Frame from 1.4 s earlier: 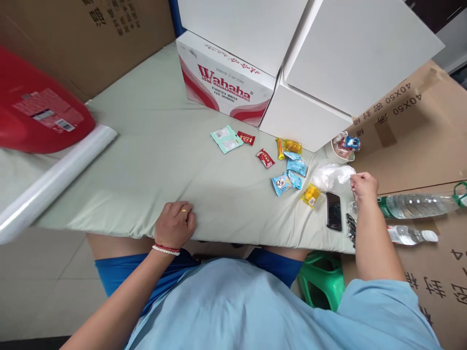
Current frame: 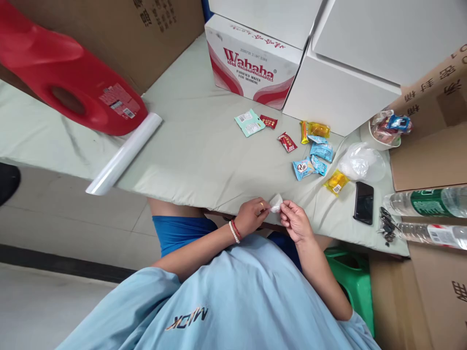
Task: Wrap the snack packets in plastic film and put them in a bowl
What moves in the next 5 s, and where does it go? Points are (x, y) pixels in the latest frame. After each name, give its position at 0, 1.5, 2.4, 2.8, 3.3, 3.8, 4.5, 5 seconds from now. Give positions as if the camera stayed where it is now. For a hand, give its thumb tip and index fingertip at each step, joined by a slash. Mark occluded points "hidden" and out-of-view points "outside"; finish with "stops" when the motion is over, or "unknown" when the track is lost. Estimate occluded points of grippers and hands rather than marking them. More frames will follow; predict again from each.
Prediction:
clear plastic film sheet: (276, 203) (271, 208) (268, 220) (271, 213) (266, 202) (271, 194) stops
left hand: (270, 210)/(271, 211) (255, 188)/(252, 199) (276, 218)/(276, 190) (262, 210)/(264, 188) (237, 193)/(230, 190) (221, 173)/(217, 173) (242, 194)/(242, 197) (238, 186)/(238, 187)
right hand: (283, 204)/(282, 207) (288, 199)/(288, 201) (279, 206)/(278, 208) (294, 201)/(294, 202) (302, 195)/(305, 197) (305, 195)/(309, 198) (275, 209)/(272, 205) (268, 204)/(268, 206)

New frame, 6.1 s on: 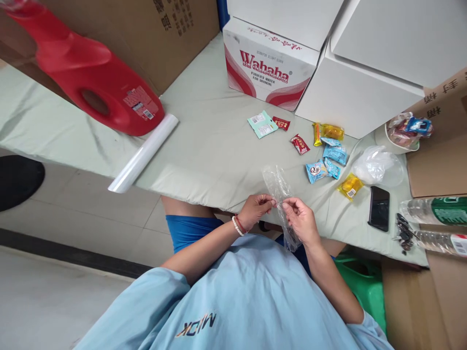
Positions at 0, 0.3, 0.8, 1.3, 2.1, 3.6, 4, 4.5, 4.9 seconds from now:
clear plastic film sheet: (282, 204) (284, 204) (289, 200) (283, 189) (263, 194) (271, 187) (265, 185) stops
left hand: (279, 201)/(276, 205) (278, 200)/(275, 205) (294, 240)/(282, 225) (283, 214)/(279, 216) (223, 189)/(223, 183) (252, 177)/(256, 164) (247, 175)/(251, 159) unknown
right hand: (282, 205)/(282, 205) (285, 203)/(285, 206) (292, 188)/(294, 192) (283, 207)/(286, 203) (298, 197)/(299, 201) (263, 232)/(253, 223) (285, 190)/(283, 177) (337, 160)/(341, 149) (335, 157)/(344, 148)

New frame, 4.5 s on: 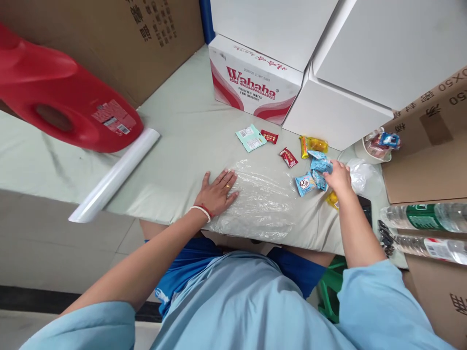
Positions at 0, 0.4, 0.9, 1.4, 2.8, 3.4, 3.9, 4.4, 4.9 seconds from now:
clear plastic film sheet: (259, 199) (259, 199) (259, 199) (259, 199) (259, 199) (259, 199) (259, 199) (259, 199) (258, 214)
light blue snack packet: (321, 166) (327, 164) (253, 197) (258, 199) stops
light blue snack packet: (317, 155) (317, 155) (317, 155) (317, 155) (254, 201) stops
right hand: (324, 172)/(327, 162) (323, 170)/(331, 161) (257, 204)/(254, 188) (285, 188)/(284, 182) (268, 209)/(258, 204) (256, 210)/(252, 196) stops

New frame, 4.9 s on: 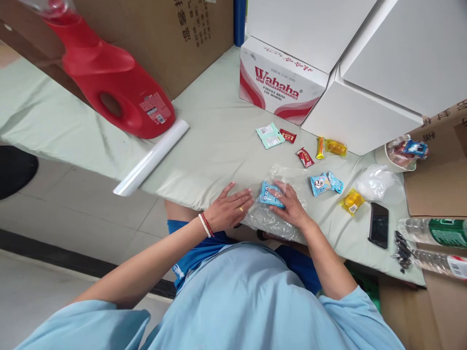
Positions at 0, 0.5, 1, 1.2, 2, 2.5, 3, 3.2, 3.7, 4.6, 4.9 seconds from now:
clear plastic film sheet: (274, 206) (275, 204) (280, 208) (279, 208) (267, 203) (266, 203) (270, 192) (272, 187) (273, 183) (277, 185) (278, 186)
left hand: (244, 209)/(254, 203) (242, 199)/(249, 192) (276, 198)/(276, 190) (259, 190)/(263, 191) (233, 207)/(245, 208) (247, 204)/(249, 207) (248, 172)/(241, 183) (238, 168)/(234, 165) (265, 205)/(275, 196) (274, 198)/(275, 192) (274, 198)/(277, 190)
right hand: (270, 206)/(267, 190) (274, 201)/(269, 190) (274, 202)/(269, 189) (273, 201)/(269, 191) (272, 200)/(269, 190) (271, 199)/(270, 190) (270, 200)/(271, 189) (270, 200)/(271, 188) (269, 199)/(271, 188) (292, 193)/(293, 194) (287, 168)/(290, 161)

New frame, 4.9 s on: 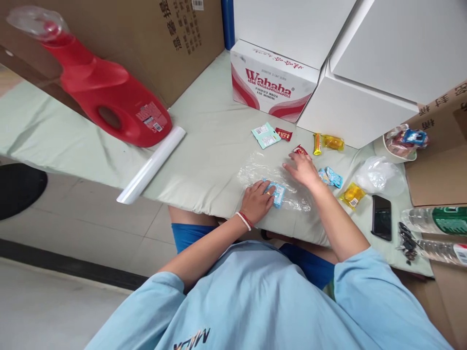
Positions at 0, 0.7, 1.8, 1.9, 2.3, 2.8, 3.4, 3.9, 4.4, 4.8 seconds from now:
clear plastic film sheet: (274, 185) (272, 191) (281, 199) (279, 197) (267, 191) (274, 191) (275, 192) (263, 186) (262, 187) (277, 188)
light blue snack packet: (276, 193) (272, 192) (275, 188) (272, 190) (268, 191) (269, 186) (270, 191) (263, 186) (262, 187) (277, 188)
left hand: (273, 197)/(275, 188) (274, 197)/(275, 188) (269, 179)/(269, 167) (267, 179)/(269, 166) (245, 186)/(242, 186) (267, 199)/(273, 194) (266, 202)/(275, 193) (266, 203)/(274, 197) (261, 188)/(264, 191) (276, 197)/(279, 191)
right hand: (284, 167)/(288, 159) (276, 177)/(276, 179) (266, 199)/(258, 195) (266, 201)/(258, 195) (268, 206)/(260, 200) (269, 200)/(263, 202) (292, 193)/(297, 190) (273, 181)/(274, 185) (267, 183)/(265, 184) (273, 202)/(275, 185)

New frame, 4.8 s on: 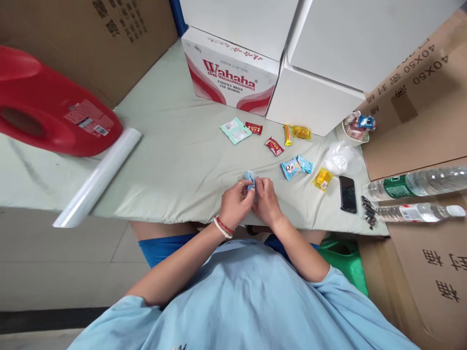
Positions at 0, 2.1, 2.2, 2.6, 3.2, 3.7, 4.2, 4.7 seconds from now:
clear plastic film sheet: (250, 181) (356, 147) (354, 145) (359, 150) stops
light blue snack packet: (250, 181) (356, 147) (354, 145) (359, 150) stops
clear plastic film sheet: hidden hidden hidden (350, 162) (347, 169) (279, 199) (275, 202) (274, 202)
left hand: (252, 190)/(254, 185) (202, 200)/(208, 191) (201, 200)/(208, 192) (199, 202)/(205, 193) (216, 198)/(219, 196) (276, 202)/(269, 195) (265, 205)/(263, 207) (257, 202)/(252, 190)
right hand: (250, 196)/(250, 179) (366, 144)/(365, 145) (357, 150)/(356, 149) (352, 159)/(350, 159) (335, 176)/(338, 176) (275, 199)/(275, 198) (288, 200)/(278, 190) (288, 195)/(289, 198)

